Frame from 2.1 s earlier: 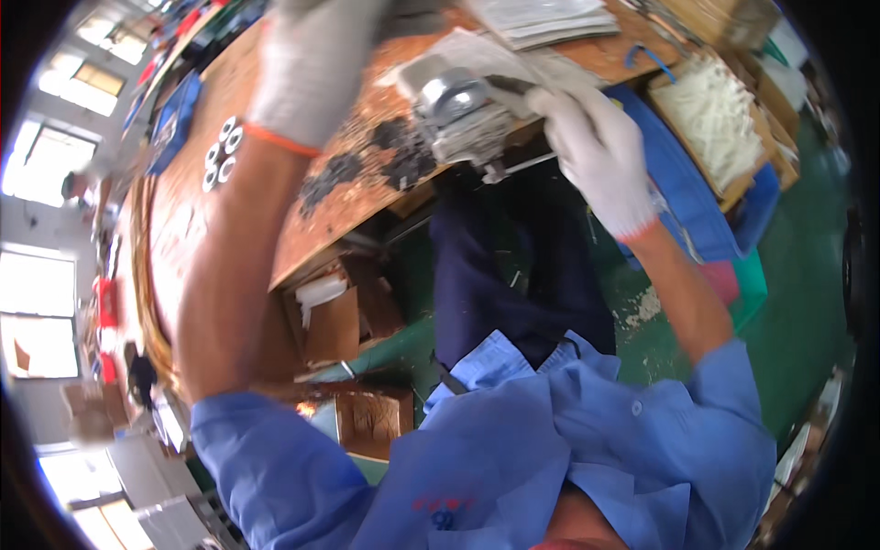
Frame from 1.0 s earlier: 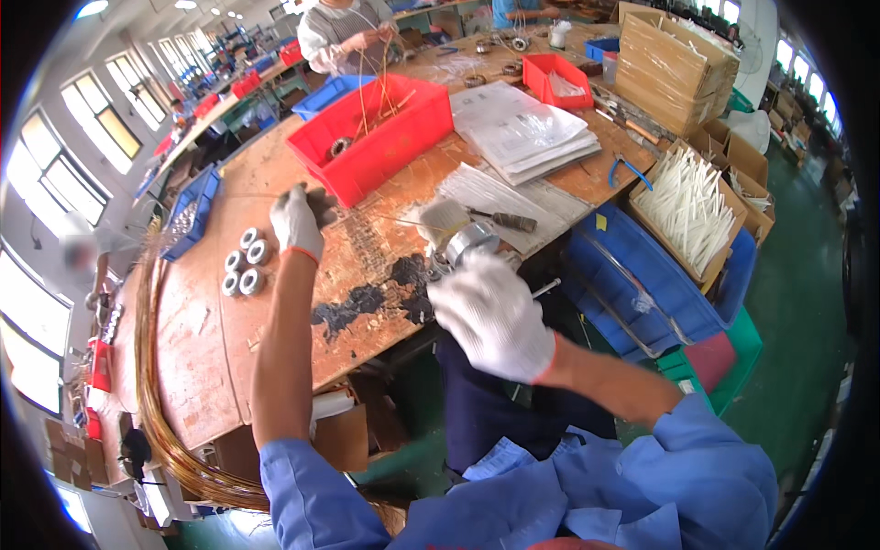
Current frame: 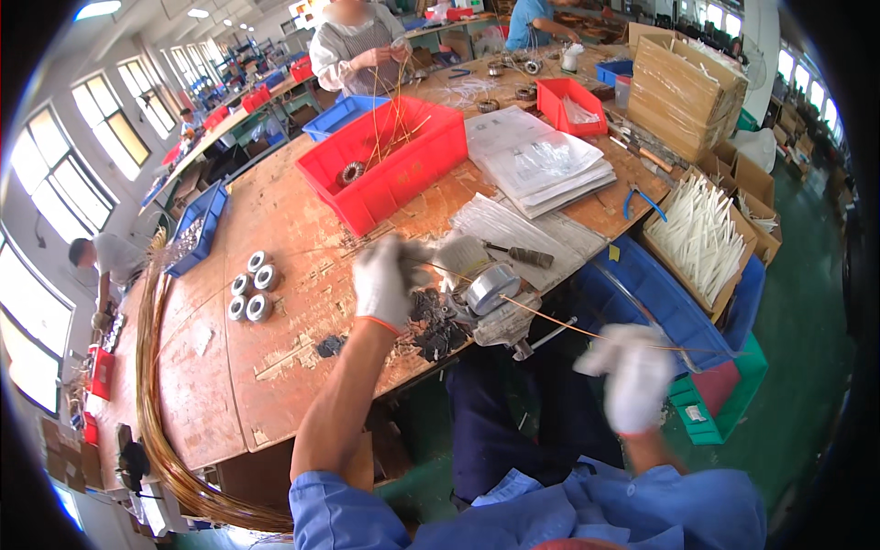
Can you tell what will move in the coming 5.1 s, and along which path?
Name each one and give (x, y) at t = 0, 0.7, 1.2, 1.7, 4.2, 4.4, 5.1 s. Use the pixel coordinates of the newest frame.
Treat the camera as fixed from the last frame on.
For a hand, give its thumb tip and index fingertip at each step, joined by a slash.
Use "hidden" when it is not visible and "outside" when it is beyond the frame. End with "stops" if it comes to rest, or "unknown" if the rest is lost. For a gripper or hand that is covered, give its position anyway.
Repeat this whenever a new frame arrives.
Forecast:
long copper wire strand: (550, 319) (388, 282) (385, 243) hidden (572, 329) (553, 327) (519, 426)
left hand: (387, 237)/(403, 243) (174, 290)/(169, 294) unknown
right hand: (642, 342)/(620, 342) (775, 374)/(764, 368) (788, 414)/(781, 405) (765, 325)/(752, 329) (715, 528)/(717, 529) (664, 411)/(664, 406) (424, 294)/(433, 284)

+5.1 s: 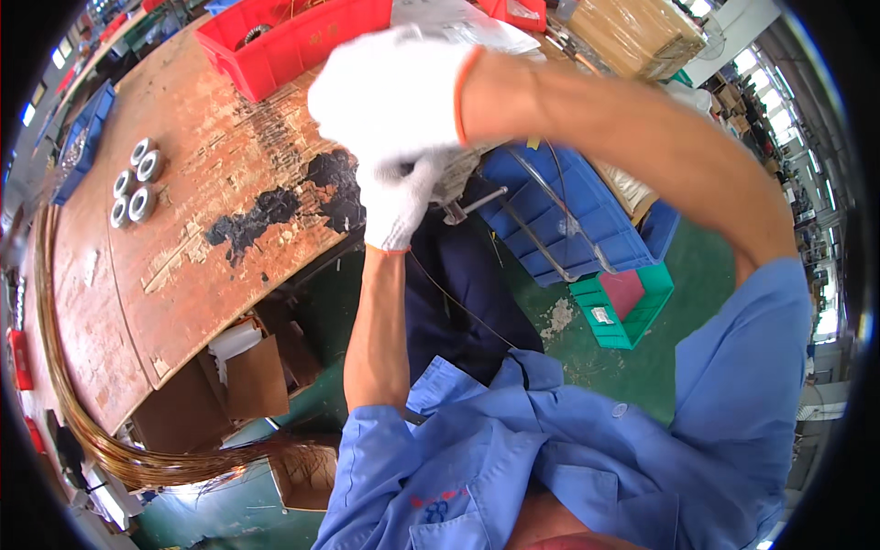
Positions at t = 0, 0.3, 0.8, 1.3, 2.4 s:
long copper wire strand: (461, 305) (388, 113) (396, 121) (423, 80) hidden
tape-wrapped hook tool: (443, 124) (443, 124) (476, 137) (532, 164) (458, 218)
left hand: (419, 159)/(406, 137) (404, 155)/(409, 147) (370, 143)/(381, 136) (378, 104)/(385, 103) unknown
right hand: (337, 139)/(347, 130) (365, 51)/(387, 54) (425, 126)/(422, 112) (542, 226)/(527, 214) (495, 293)/(496, 301)

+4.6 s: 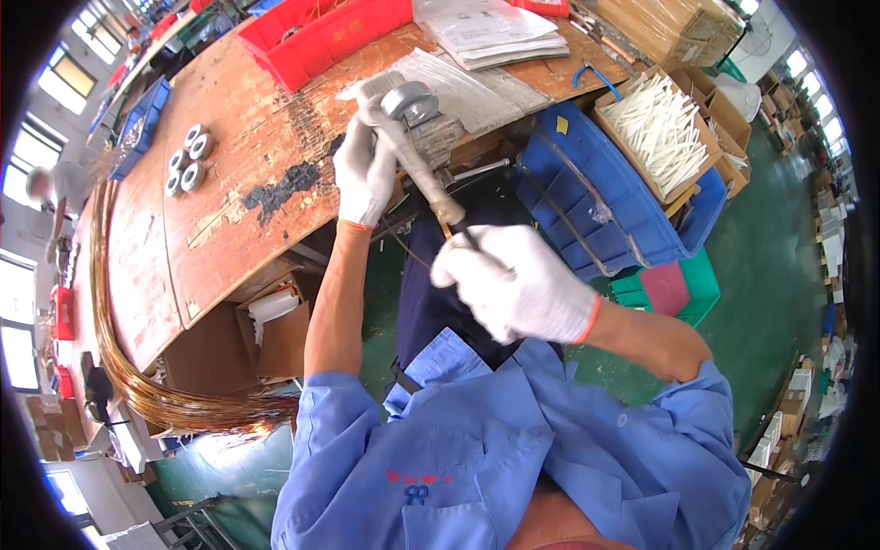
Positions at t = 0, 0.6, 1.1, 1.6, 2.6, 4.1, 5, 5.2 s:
long copper wire strand: (444, 231) (204, 268) (250, 197) (418, 369) (218, 207) (428, 371) (455, 247) (513, 290)
tape-wrapped hook tool: (426, 186) (461, 190) (448, 147) (535, 443) (464, 183) (550, 465) (518, 365) (594, 423)
left hand: (403, 128)/(374, 102) (270, 44)/(334, 26) outside/(384, 9) (319, 125)/(291, 84) (296, 3)/(329, 20) (473, 123)/(451, 76) (367, 50)/(340, 28) (470, 112)/(475, 74)
right hand: (454, 266)/(452, 287) (470, 233)/(462, 252) (469, 194)/(481, 204) (575, 475)/(569, 466) (492, 231)/(491, 262) (609, 468)/(596, 481) (562, 405)/(565, 433) (613, 439)/(605, 455)

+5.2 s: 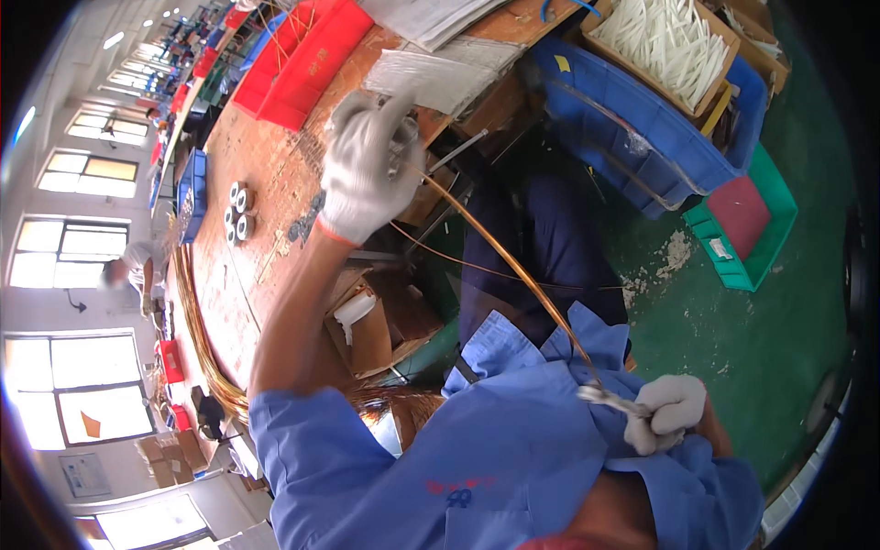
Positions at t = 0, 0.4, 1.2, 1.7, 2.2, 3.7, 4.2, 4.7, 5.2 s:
long copper wire strand: (516, 268) (343, 111) (505, 199) (390, 222) (372, 98) (441, 215) (420, 226) (439, 194) (430, 108)
tape-wrapped hook tool: (619, 403) (407, 189) (567, 292) (412, 191) (535, 265) (484, 283) (444, 224) (486, 277) (616, 261)
left hand: (402, 119)/(387, 84) (302, 41)/(328, 47) (379, 31)/(379, 41) (305, 87)/(314, 84) outside/(398, 20) (353, 68)/(336, 51) (395, 15)/(393, 40) (329, 87)/(326, 71) (533, 107)/(511, 106)
right hand: (635, 423)/(632, 439) (445, 212)/(441, 252) (603, 326)/(610, 363) (441, 227)/(464, 262) (565, 292)/(577, 333) (525, 310)/(540, 348) (497, 250)/(512, 292) (530, 304)/(541, 338) (636, 298)/(634, 312)

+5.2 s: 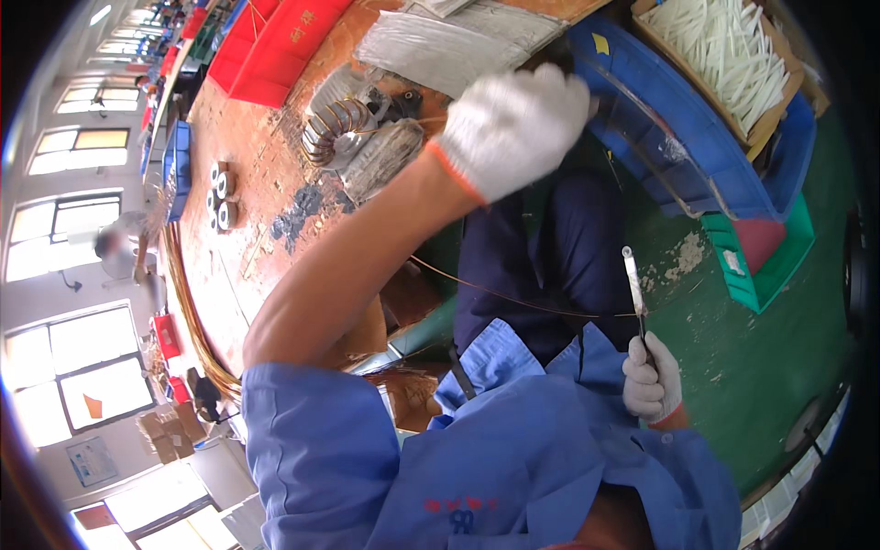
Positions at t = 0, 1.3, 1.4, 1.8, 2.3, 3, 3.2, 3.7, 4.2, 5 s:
silver ring-shaped core: (338, 131) (338, 131) (338, 131) (338, 131) (340, 122) (318, 113) (236, 91) (549, 353) (269, 184) (338, 141)
long copper wire strand: (433, 118) (437, 91) (437, 91) (437, 91) (472, 116) (347, 323) (316, 55) (582, 341) (167, 222) (237, 127)
tape-wrapped hook tool: (637, 296) (423, 68) stops
metal vise handle: hidden (461, 172) (460, 171) (429, 197) (387, 232) (439, 182) (429, 194) (401, 226) (419, 219) (433, 214)
left hand: (573, 110)/(544, 104) (388, 125)/(354, 86) (386, 127)/(353, 92) (396, 125)/(362, 94) (387, 122)/(358, 85) (360, 114)/(327, 90) (334, 63)/(302, 52) (556, 343)/(561, 343) (297, 138)/(364, 120) (315, 118)/(358, 108)
right hand: (649, 333)/(644, 356) (485, 137)/(496, 146) (475, 136)/(504, 147) (400, 183)/(426, 164) (398, 253)/(413, 236) (414, 235)/(419, 177) (343, 287)/(354, 185) (608, 346)/(619, 344) (439, 341)/(425, 319) (418, 249)/(415, 205)

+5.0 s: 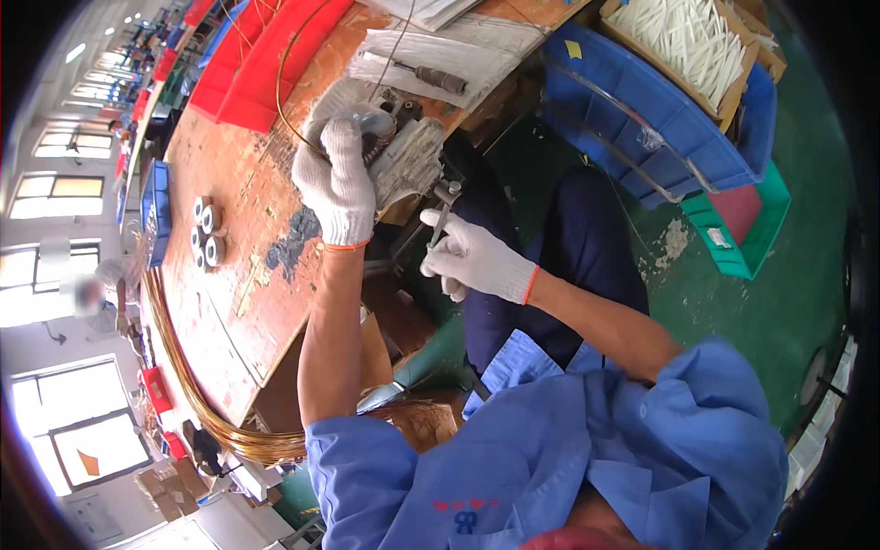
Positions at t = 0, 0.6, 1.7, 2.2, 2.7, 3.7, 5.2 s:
long copper wire strand: (280, 85) (277, 97) hidden (540, 102) (450, 116) (342, 147) (207, 182)
tape-wrapped hook tool: (424, 73) (424, 73) (429, 68) hidden outside (405, 146) (417, 143)
metal vise handle: (440, 224) (466, 208) (431, 226) stops
left hand: (331, 114)/(369, 111) (311, 157)/(305, 141) (273, 90)/(312, 78) (442, 209)/(439, 202) (260, 283)/(305, 305) (255, 49)/(272, 51) (243, 104)/(285, 55)
right hand: (432, 259)/(420, 217) (483, 234)/(475, 214) (428, 78)/(446, 65) unknown

